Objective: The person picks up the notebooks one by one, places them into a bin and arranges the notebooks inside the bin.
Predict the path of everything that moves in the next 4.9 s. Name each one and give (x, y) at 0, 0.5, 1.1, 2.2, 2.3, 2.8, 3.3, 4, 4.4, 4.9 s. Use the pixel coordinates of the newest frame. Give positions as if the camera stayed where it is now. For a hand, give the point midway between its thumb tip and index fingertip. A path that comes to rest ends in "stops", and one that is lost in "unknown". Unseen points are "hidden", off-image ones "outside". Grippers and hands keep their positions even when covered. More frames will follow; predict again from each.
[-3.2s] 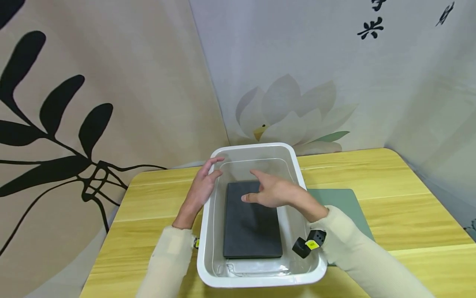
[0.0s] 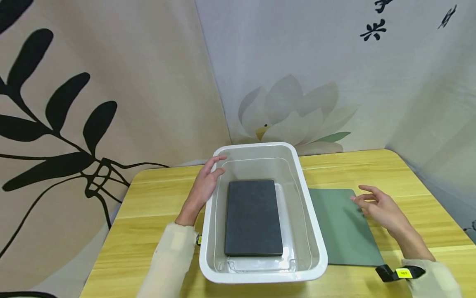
right hand: (350, 192) (349, 199) (349, 205) (350, 207) (350, 207) (349, 206) (344, 208) (345, 206) (346, 208) (346, 218)

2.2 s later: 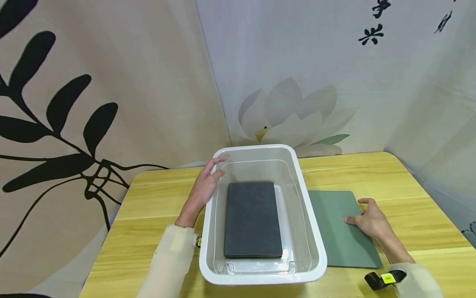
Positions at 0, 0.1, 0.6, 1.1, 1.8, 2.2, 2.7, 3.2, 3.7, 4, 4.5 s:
right hand: (349, 209) (349, 209) (348, 208) (343, 209) (344, 208) (345, 210) (345, 219) (345, 216) (343, 214) (342, 210) (340, 206)

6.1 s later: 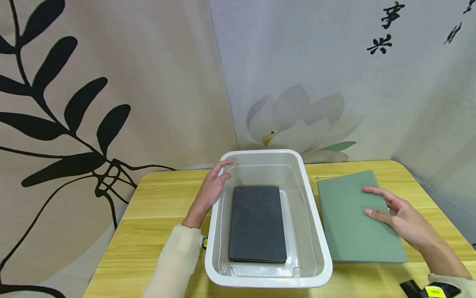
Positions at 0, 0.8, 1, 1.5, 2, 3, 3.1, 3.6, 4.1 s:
green notebook: (357, 217) (365, 207) (367, 205) (371, 198) (372, 193) (360, 182) (357, 181) (349, 179) (340, 178)
right hand: (359, 196) (369, 187) (372, 185) (377, 178) (378, 173) (365, 159) (363, 159) (352, 156) (342, 154)

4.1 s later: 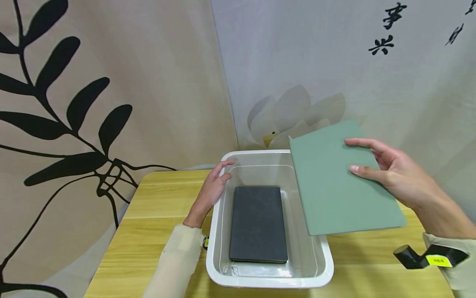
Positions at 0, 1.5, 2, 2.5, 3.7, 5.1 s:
green notebook: (341, 178) (317, 180) (309, 181) (300, 180) (278, 188) (261, 196)
right hand: (343, 154) (317, 158) (307, 159) (298, 159) (274, 165) (256, 172)

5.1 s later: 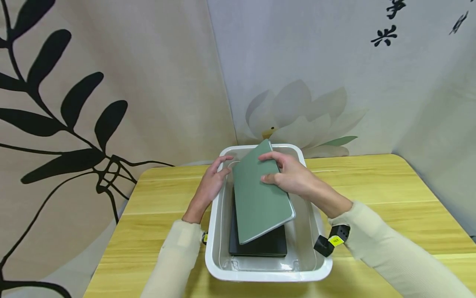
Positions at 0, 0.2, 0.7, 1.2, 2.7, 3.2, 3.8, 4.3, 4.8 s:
green notebook: (260, 193) (259, 193) (253, 196) (250, 199) (250, 201) (250, 202) (249, 204) stops
right hand: (255, 169) (255, 169) (250, 172) (246, 175) (248, 180) (248, 181) (245, 184) (244, 188) (247, 191)

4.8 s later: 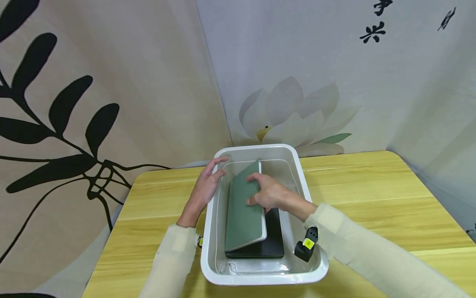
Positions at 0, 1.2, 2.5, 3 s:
green notebook: (245, 208) (250, 210) (254, 214) (254, 216)
right hand: (243, 191) (246, 193) (251, 197) (251, 191)

